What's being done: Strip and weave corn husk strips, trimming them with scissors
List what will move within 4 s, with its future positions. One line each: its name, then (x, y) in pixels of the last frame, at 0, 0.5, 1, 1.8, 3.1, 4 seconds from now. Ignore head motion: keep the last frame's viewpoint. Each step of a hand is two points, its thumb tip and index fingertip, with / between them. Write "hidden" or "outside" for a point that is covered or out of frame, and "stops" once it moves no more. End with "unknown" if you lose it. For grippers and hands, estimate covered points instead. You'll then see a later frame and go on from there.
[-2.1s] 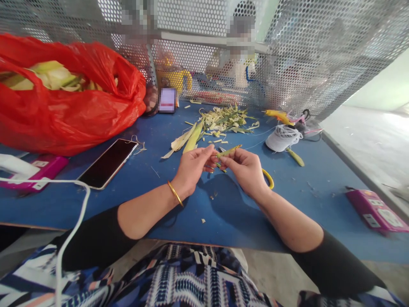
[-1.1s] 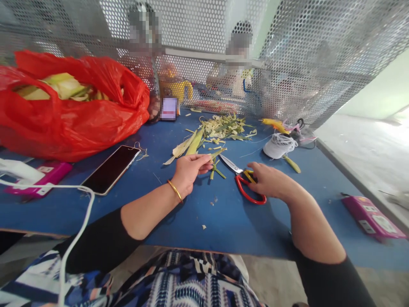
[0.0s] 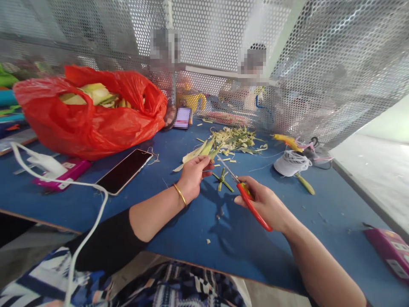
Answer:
scissors with red and yellow handles: (243, 189) (239, 192) (242, 188) (252, 191) (273, 201) (273, 201)
small folded corn husk strip: (212, 156) (215, 162) (216, 165) (222, 171) (230, 191) (233, 191)
thin white thread: hidden hidden hidden hidden (267, 159) (253, 169)
left hand: (211, 158)/(211, 159) (217, 164)/(216, 165) (217, 163)/(215, 166) (223, 169)/(221, 173) (228, 196)/(232, 200) (236, 193)/(234, 198)
right hand: (230, 195)/(233, 185) (226, 194)/(230, 192) (230, 189)/(235, 194) (253, 194)/(251, 189) (234, 194)/(232, 196) (249, 168)/(253, 171)

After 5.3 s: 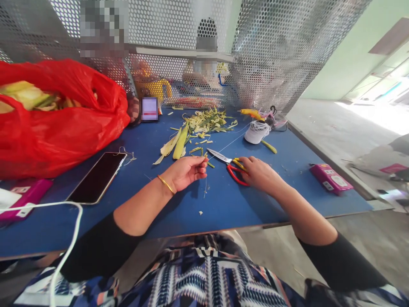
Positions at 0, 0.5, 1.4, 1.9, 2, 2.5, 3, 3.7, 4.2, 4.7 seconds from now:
scissors with red and yellow handles: (234, 165) (259, 174) (248, 166) (254, 167) stops
woven corn husk figure: (203, 156) (203, 156) (203, 156) (203, 156) (203, 156) (203, 156) (208, 147) (213, 152) (213, 152) (211, 148)
small folded corn husk strip: (206, 156) (205, 159) (208, 156) (206, 157) (207, 160) (220, 145) (218, 145) (218, 147) hidden hidden
thin white thread: (222, 149) (219, 152) (202, 181) (201, 180) (200, 181) (206, 144) hidden hidden hidden hidden
left hand: (204, 159)/(207, 161) (203, 160)/(207, 162) (207, 158)/(210, 162) (211, 158)/(210, 163) (211, 159)/(210, 163) (196, 146)/(195, 149) (204, 147)/(203, 150) (205, 152)/(206, 154) (216, 155)/(214, 155) (213, 152)/(212, 150)
right hand: (243, 171)/(238, 164) (259, 174)/(248, 178) (249, 170)/(250, 167) (205, 156)/(204, 159) (206, 158)/(205, 160) (220, 145)/(221, 147) (219, 145)/(217, 146) (216, 147)/(217, 148) stops

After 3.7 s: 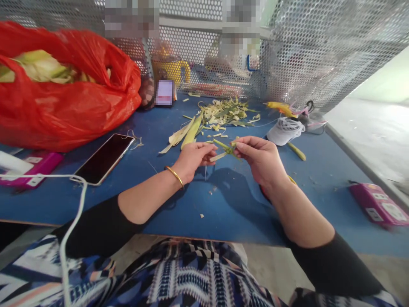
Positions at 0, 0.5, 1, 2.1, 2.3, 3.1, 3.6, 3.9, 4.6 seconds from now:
woven corn husk figure: (228, 150) (226, 150) (225, 146) (225, 153) (225, 153) (222, 154) (226, 158) (229, 154) (225, 156)
left hand: (217, 147)/(218, 151) (230, 154)/(228, 154) (227, 149)/(226, 146) (232, 154)/(228, 149) (230, 152)/(228, 150) (226, 152)/(225, 151) (231, 159)/(227, 160) (233, 158)/(229, 157) (227, 159)/(224, 162)
right hand: (232, 144)/(233, 145) (228, 148)/(229, 149) (230, 146)/(231, 147) (225, 150)/(232, 153) (226, 151)/(231, 154) (224, 154)/(221, 161) (225, 155)/(229, 153) (229, 150)/(234, 150) (226, 152)/(227, 155)

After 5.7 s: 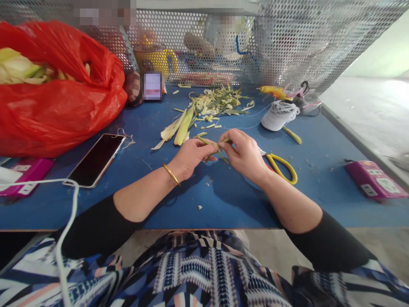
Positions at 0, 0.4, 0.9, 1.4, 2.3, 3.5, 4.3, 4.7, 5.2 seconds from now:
woven corn husk figure: (218, 147) (216, 149) (215, 151) (212, 148) (209, 143) (211, 146) (208, 144) (216, 159) (215, 144)
thin white thread: hidden hidden hidden hidden (226, 135) (220, 145) (220, 140) hidden hidden
left hand: (222, 149)/(217, 153) (219, 150)/(216, 152) (219, 147)/(217, 150) (214, 142)/(214, 144) (211, 139)/(212, 142) (216, 143)/(213, 146) (211, 140)/(210, 140) (223, 163)/(218, 164) (220, 146)/(218, 149)
right hand: (223, 144)/(221, 147) (217, 146)/(217, 145) (221, 141)/(219, 143) (212, 147)/(216, 150) (241, 131)/(241, 135) (218, 144)/(223, 148) (227, 139)/(228, 145) (221, 147)/(219, 154) (217, 144)/(225, 150)

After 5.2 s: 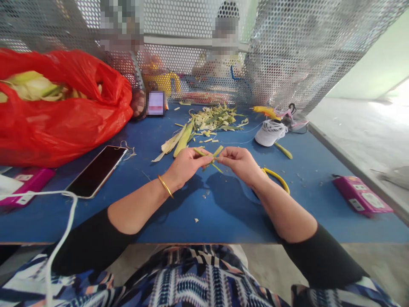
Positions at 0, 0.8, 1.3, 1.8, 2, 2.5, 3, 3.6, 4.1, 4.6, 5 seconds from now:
woven corn husk figure: (212, 158) (214, 171) (210, 156) (209, 159) (206, 162) (217, 165) (208, 159) (215, 161) (210, 157) stops
left hand: (216, 160)/(214, 163) (217, 174)/(214, 179) (214, 155)/(212, 159) (216, 158)/(212, 161) (216, 162)/(212, 165) (219, 166)/(218, 170) (209, 159)/(210, 163) (218, 161)/(216, 164) (213, 156)/(211, 161) stops
right hand: (214, 158)/(221, 164) (216, 162)/(218, 167) (210, 161)/(217, 169) (214, 161)/(217, 172) (212, 164)/(215, 175) (217, 160)/(222, 165) (214, 162)/(215, 169) (214, 160)/(220, 165) (220, 157)/(215, 162) (214, 158)/(215, 166) (216, 154)/(216, 160)

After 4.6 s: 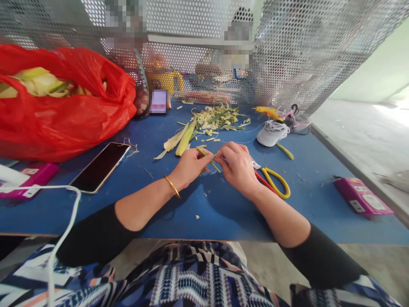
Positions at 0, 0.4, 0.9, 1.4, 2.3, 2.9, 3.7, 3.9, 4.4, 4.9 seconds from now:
scissors with red and yellow handles: (265, 174) (265, 174) (265, 174) (265, 174) (265, 174) (265, 174) (262, 177) (262, 176) (239, 178) (220, 177)
woven corn husk figure: (211, 158) (211, 158) (210, 160) (208, 161) (207, 157) (204, 154) (196, 145) (195, 143) (197, 142) (198, 142)
left hand: (217, 157)/(213, 161) (216, 156)/(212, 160) (215, 158)/(213, 162) (215, 157)/(213, 161) (216, 154)/(212, 157) (211, 150)/(208, 153) (200, 137)/(193, 142) (200, 137)/(193, 142) (201, 137)/(195, 141) (203, 139)/(198, 141)
right hand: (215, 157)/(216, 164) (218, 152)/(218, 159) (215, 158)/(215, 164) (215, 155)/(214, 160) (216, 154)/(217, 156) (243, 155)/(242, 151) (267, 180)/(264, 173) (269, 181)/(266, 177) (238, 178)/(239, 166) (228, 181)/(231, 165)

